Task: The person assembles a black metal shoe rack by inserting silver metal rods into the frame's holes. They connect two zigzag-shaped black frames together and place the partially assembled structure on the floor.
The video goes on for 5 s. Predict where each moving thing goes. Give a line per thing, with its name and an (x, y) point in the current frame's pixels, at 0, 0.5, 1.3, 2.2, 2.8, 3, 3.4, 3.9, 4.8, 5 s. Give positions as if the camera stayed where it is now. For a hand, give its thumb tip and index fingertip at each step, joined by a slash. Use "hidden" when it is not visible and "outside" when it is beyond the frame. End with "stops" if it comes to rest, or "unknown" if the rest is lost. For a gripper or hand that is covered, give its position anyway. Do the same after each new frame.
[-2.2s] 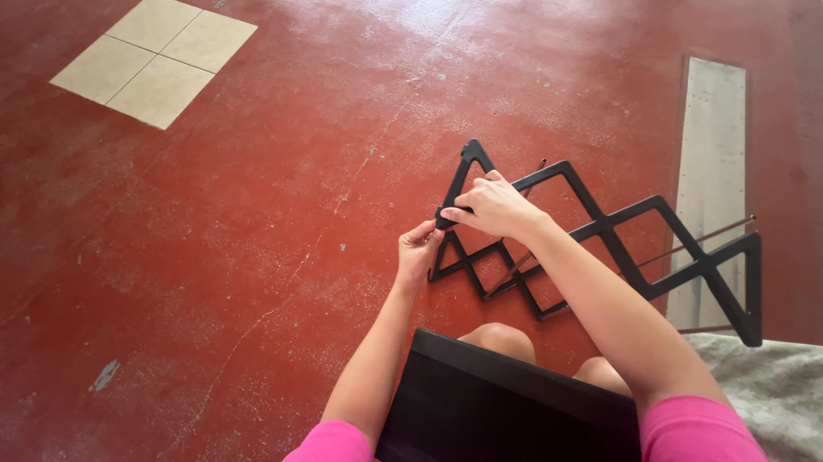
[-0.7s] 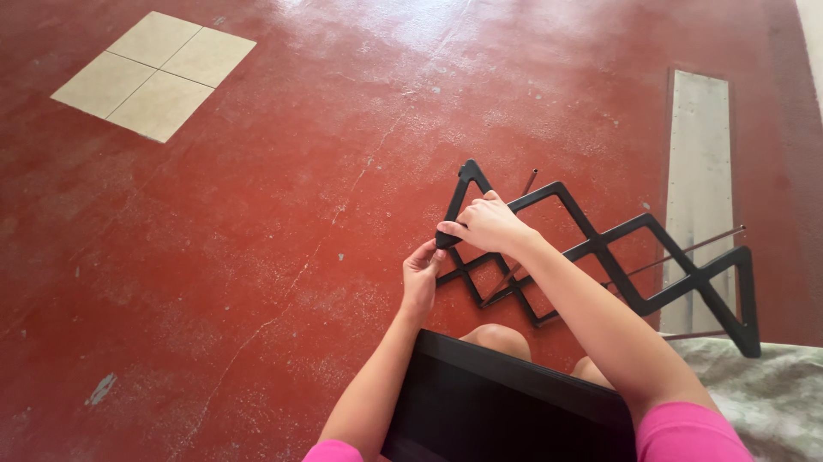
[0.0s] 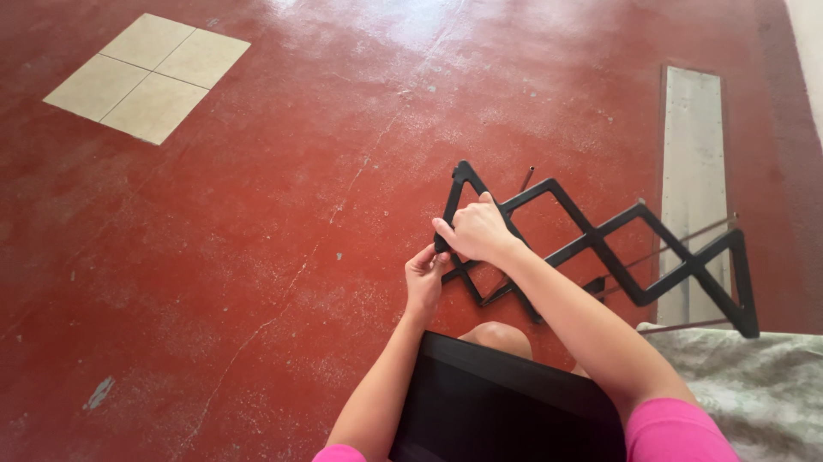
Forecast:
black zigzag frame: (594, 236) (594, 232) (596, 234) (598, 242) (597, 245) (587, 236) (595, 230) (641, 179) (639, 202) (640, 216)
left hand: (447, 252)/(449, 241) (448, 253)/(450, 246) (446, 255)/(450, 247) (441, 252)/(451, 254) (445, 251)/(452, 252) (433, 244)/(441, 243) (443, 237)/(445, 228) (489, 165)/(493, 160) (492, 169)/(495, 160) (485, 179)/(488, 170)
right hand: (436, 223)/(467, 241) (439, 223)/(465, 241) (443, 226)/(466, 243) (446, 231)/(470, 248) (446, 235)/(467, 236) (452, 250)/(457, 223) (477, 228)/(454, 214) (511, 161)/(496, 149) (517, 166)/(498, 145) (514, 173)/(492, 156)

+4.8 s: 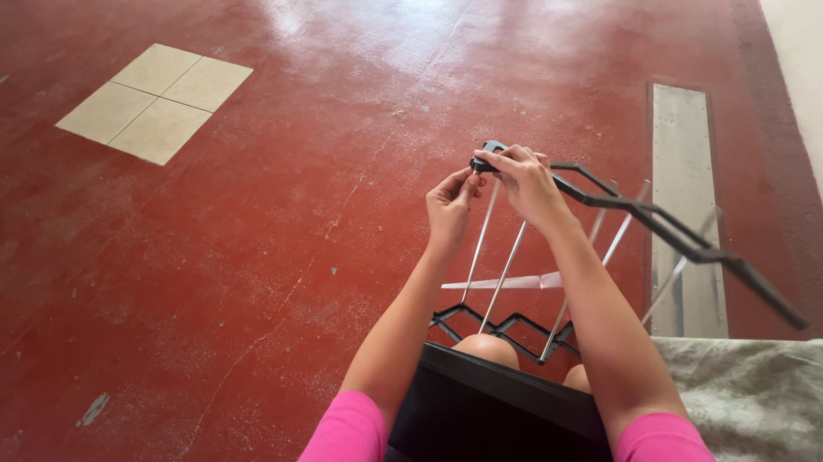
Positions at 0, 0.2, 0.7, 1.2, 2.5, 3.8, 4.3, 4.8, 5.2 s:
black zigzag frame: (617, 205) (621, 219) (585, 252) (581, 266) (583, 251) stops
stack of black fabric shelf sheets: (504, 415) (504, 415) (504, 415) (504, 415) (564, 437) (622, 373) (456, 447) outside outside
left hand: (474, 178)/(477, 169) (469, 188)/(472, 179) (438, 233)/(441, 227) (428, 248)/(426, 258) (585, 433)/(568, 387) (612, 364)/(607, 360) (466, 461)/outside outside outside
right hand: (497, 174)/(478, 155) (495, 181)/(474, 165) (465, 229)/(437, 208) (453, 251)/(427, 230) (593, 246)/(581, 216) outside outside outside outside

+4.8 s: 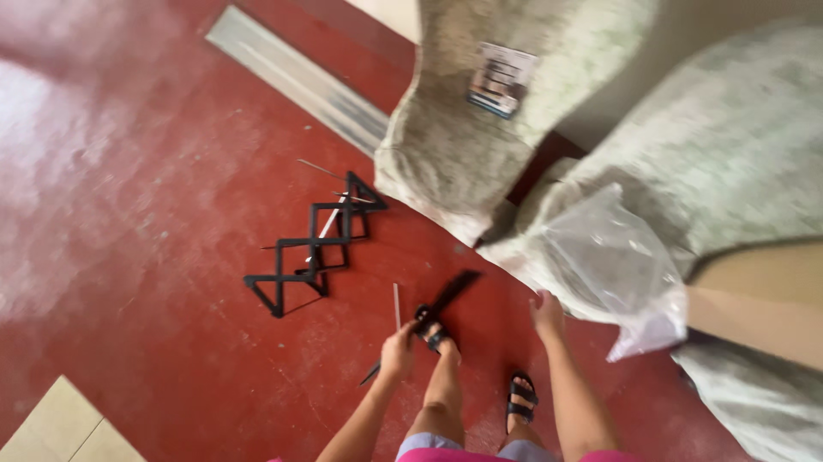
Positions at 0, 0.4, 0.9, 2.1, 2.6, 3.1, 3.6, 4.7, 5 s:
stack of black fabric shelf sheets: (424, 321) (434, 325) (462, 398) (369, 420) (367, 402) (362, 397) (367, 394) (410, 433) (411, 429)
silver metal rod: (397, 318) (397, 318) (397, 318) (397, 318) (397, 318) (313, 348) (297, 372) outside outside
left hand: (412, 335)/(416, 320) (432, 347)/(428, 337) (459, 415)/(451, 403) (365, 423)/(366, 419) (377, 412)/(369, 412) (375, 406)/(363, 410) (368, 409)/(368, 396) (403, 444)/(406, 434) (416, 448)/(419, 437)
right hand: (526, 292)/(536, 283) (589, 341)/(592, 327) (547, 362)/(545, 347) (372, 352)/(365, 348) (353, 338)/(343, 333) (354, 340)/(351, 338) (352, 350)/(353, 347) (498, 451)/(502, 436) (594, 433)/(601, 431)

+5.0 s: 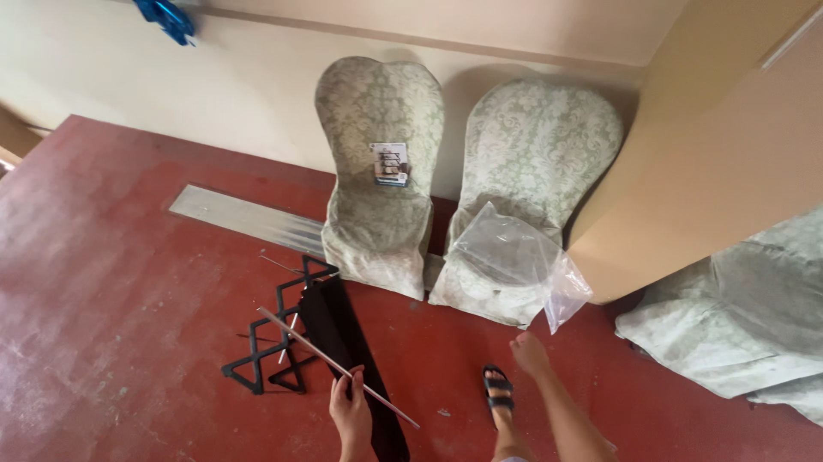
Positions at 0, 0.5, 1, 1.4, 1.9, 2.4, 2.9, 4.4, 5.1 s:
stack of black fabric shelf sheets: (351, 363) (410, 279) (373, 296) (364, 286) (350, 236) (352, 237) (378, 275) outside outside
silver metal rod: (339, 368) (394, 287) (369, 319) (354, 308) (337, 246) (342, 243) (367, 292) outside outside
clear plastic bag: (518, 263) (518, 244) (502, 235) (501, 242) (394, 211) (353, 209) stops
chair with pale green floral cover: (527, 205) (527, 205) (527, 205) (527, 205) (527, 205) (508, 195) (508, 192) (454, 382) (484, 398)
left hand: (357, 373)/(361, 370) (415, 290)/(416, 289) (392, 319)/(392, 321) (380, 309)/(381, 310) (356, 245)/(357, 246) (360, 246)/(360, 246) (391, 291)/(387, 290) outside outside
right hand: (505, 335)/(513, 334) (530, 254)/(541, 240) (498, 242)/(523, 212) (490, 228)/(503, 211) (362, 196)/(365, 174) (518, 123)/(541, 99) (541, 130)/(554, 116) (525, 365)/(524, 357) (561, 347)/(559, 303)

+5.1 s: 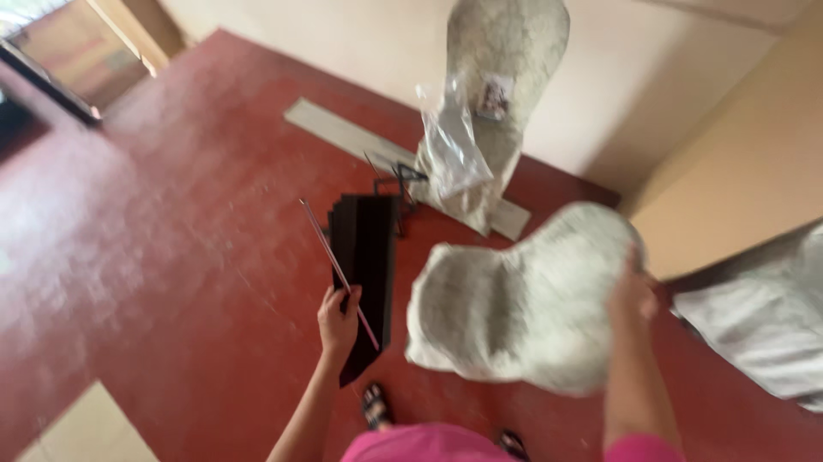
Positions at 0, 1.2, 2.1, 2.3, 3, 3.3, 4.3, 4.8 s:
black zigzag frame: (400, 173) (400, 173) (400, 173) (400, 173) (400, 173) (400, 173) (400, 173) (368, 188)
stack of black fabric shelf sheets: (364, 280) (378, 186) (365, 196) (368, 204) (411, 271) (425, 289) stops
silver metal rod: (341, 275) (305, 101) (312, 115) (316, 133) (372, 189) (394, 213) (440, 175) (472, 131)
left hand: (356, 289)/(354, 286) (331, 143)/(327, 154) (338, 150)/(323, 156) (338, 166)/(327, 171) (375, 224)/(368, 226) (398, 227)/(391, 228) (413, 207)/(400, 191) (393, 203)/(375, 192)
right hand: (619, 283)/(633, 240) (394, 125)/(390, 122) (373, 114)/(372, 108) (390, 141)/(387, 138) (479, 254)/(477, 257) (497, 263)/(490, 273) (440, 185)/(436, 184) (472, 141)/(463, 125)

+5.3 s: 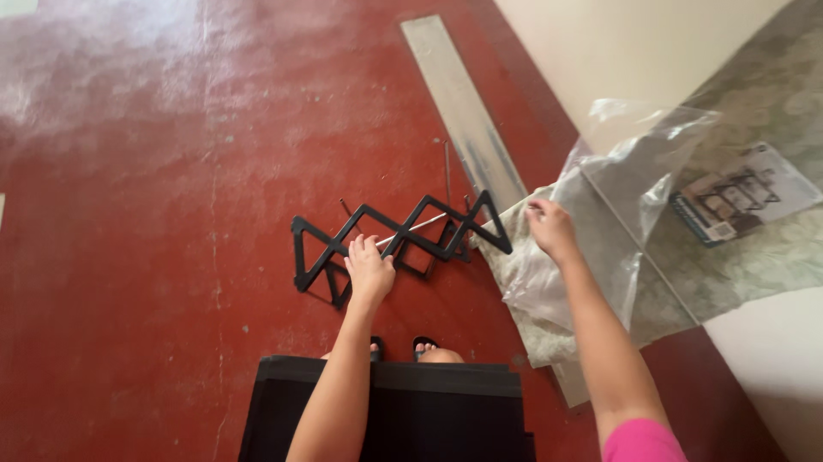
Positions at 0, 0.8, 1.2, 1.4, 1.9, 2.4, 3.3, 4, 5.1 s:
black zigzag frame: (403, 231) (399, 231) (391, 225) (391, 221) (395, 220) (373, 212) (431, 210) (600, 237) (480, 165)
left hand: (391, 258)/(375, 236) (362, 278)/(354, 250) (366, 271)/(365, 252) (368, 271)/(367, 251) (374, 271)/(370, 251) (356, 265)/(350, 245) (398, 275)/(399, 247) (392, 280)/(390, 253) (371, 267)/(352, 241)
right hand: (527, 212)/(532, 202) (502, 216)/(506, 206) (505, 215)/(505, 203) (505, 214)/(502, 206) (450, 258)/(464, 248) (483, 239)/(516, 228) (464, 243)/(450, 236) (580, 252)/(557, 251) (398, 257)/(392, 245)

